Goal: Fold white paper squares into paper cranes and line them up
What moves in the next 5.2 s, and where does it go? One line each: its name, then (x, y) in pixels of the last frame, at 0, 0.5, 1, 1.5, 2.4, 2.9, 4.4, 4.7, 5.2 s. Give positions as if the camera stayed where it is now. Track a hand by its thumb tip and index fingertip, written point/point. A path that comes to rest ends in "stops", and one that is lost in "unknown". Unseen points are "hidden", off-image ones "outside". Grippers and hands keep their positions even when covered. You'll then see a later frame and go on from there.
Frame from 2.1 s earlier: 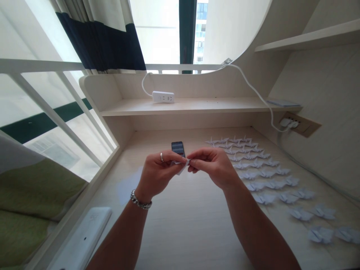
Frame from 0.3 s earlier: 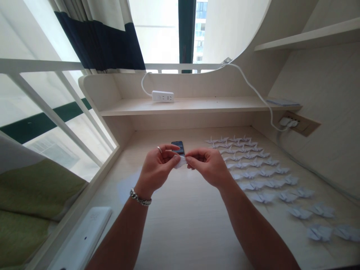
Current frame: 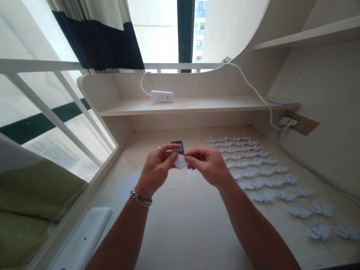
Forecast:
left hand: (181, 153)/(181, 148) (186, 165)/(181, 149) (186, 158)/(182, 151) (183, 157)/(178, 150) (180, 155)/(173, 149) (183, 157)/(178, 154) (181, 153)/(179, 156) (181, 153)/(179, 155) (183, 153)/(180, 158)
right hand: (183, 158)/(184, 158) (185, 155)/(183, 155) (184, 157)/(182, 157) (182, 159)/(186, 155) (184, 156)/(184, 160) (183, 158)/(183, 162) (185, 154)/(186, 159) stops

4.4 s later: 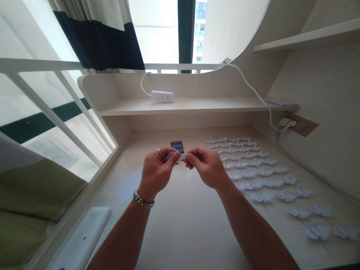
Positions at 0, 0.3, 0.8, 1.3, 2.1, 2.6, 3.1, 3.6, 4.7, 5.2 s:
partly folded white origami paper: (181, 157) (180, 156) (181, 158) (181, 160) (181, 157) (181, 157) (180, 161) (173, 155) (189, 165) (186, 158)
left hand: (182, 153)/(180, 156) (181, 153)/(179, 155) (183, 154)/(181, 158) (185, 156)/(182, 159) (182, 153)/(180, 157) (181, 153)/(179, 156) (186, 160)/(183, 161) (176, 151)/(172, 152) (184, 165)/(183, 169) (184, 158)/(184, 156)
right hand: (185, 154)/(186, 159) (187, 152)/(186, 157) (186, 154)/(187, 160) (184, 157)/(186, 161) (185, 155)/(188, 159) (186, 156)/(187, 159) (188, 162)/(189, 166) (194, 158)/(193, 161) (192, 153)/(194, 157) (193, 150)/(193, 153)

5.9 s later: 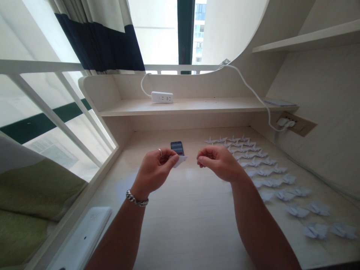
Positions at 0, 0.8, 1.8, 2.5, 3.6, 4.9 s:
partly folded white origami paper: (179, 160) (186, 156) (183, 154) (184, 179) (185, 183) (189, 187)
left hand: (181, 157)/(179, 161) (186, 162)/(188, 152) (183, 154)/(182, 157) (185, 175)/(181, 178) (183, 177)/(181, 179) (188, 180)/(186, 181)
right hand: (198, 159)/(197, 163) (190, 148)/(187, 149) (186, 151)/(184, 158) (184, 177)/(186, 180) (188, 184)/(187, 183) (191, 183)/(186, 178)

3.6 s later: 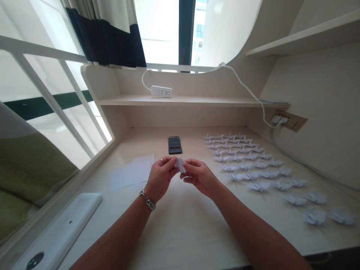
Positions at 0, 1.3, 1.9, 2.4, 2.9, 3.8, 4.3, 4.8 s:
partly folded white origami paper: (180, 165) (184, 171) (185, 163) (187, 161) (187, 165) (188, 171) (186, 169) (181, 166)
left hand: (178, 158)/(177, 162) (184, 163)/(181, 165) (191, 170)/(188, 168) (189, 169)/(187, 168) (189, 172)/(186, 162) (183, 163)/(181, 161) (186, 175)/(185, 158) (176, 169)/(178, 159)
right hand: (183, 164)/(182, 167) (186, 167)/(181, 162) (192, 165)/(191, 164) (189, 165)/(184, 161) (186, 170)/(182, 166) (186, 169)/(187, 166) (188, 169)/(189, 167) (190, 166)/(184, 162)

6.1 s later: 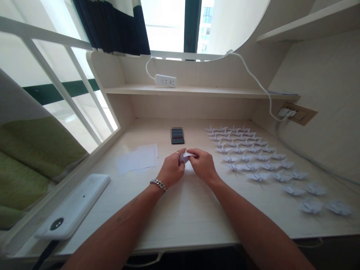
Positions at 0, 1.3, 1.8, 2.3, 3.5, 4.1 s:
left hand: (183, 162)/(187, 150) (188, 151)/(186, 154) (186, 152)/(185, 158) (189, 153)/(185, 161) (187, 161)/(190, 151) (187, 158)/(189, 153)

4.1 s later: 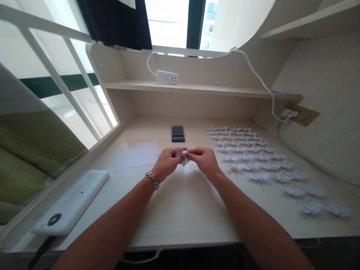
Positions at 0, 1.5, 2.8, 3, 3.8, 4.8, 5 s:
left hand: (188, 157)/(189, 151) (187, 152)/(184, 144) (190, 158)/(186, 163) (190, 159)/(186, 164) (188, 155)/(186, 148) (185, 155)/(188, 150) (184, 156)/(188, 151)

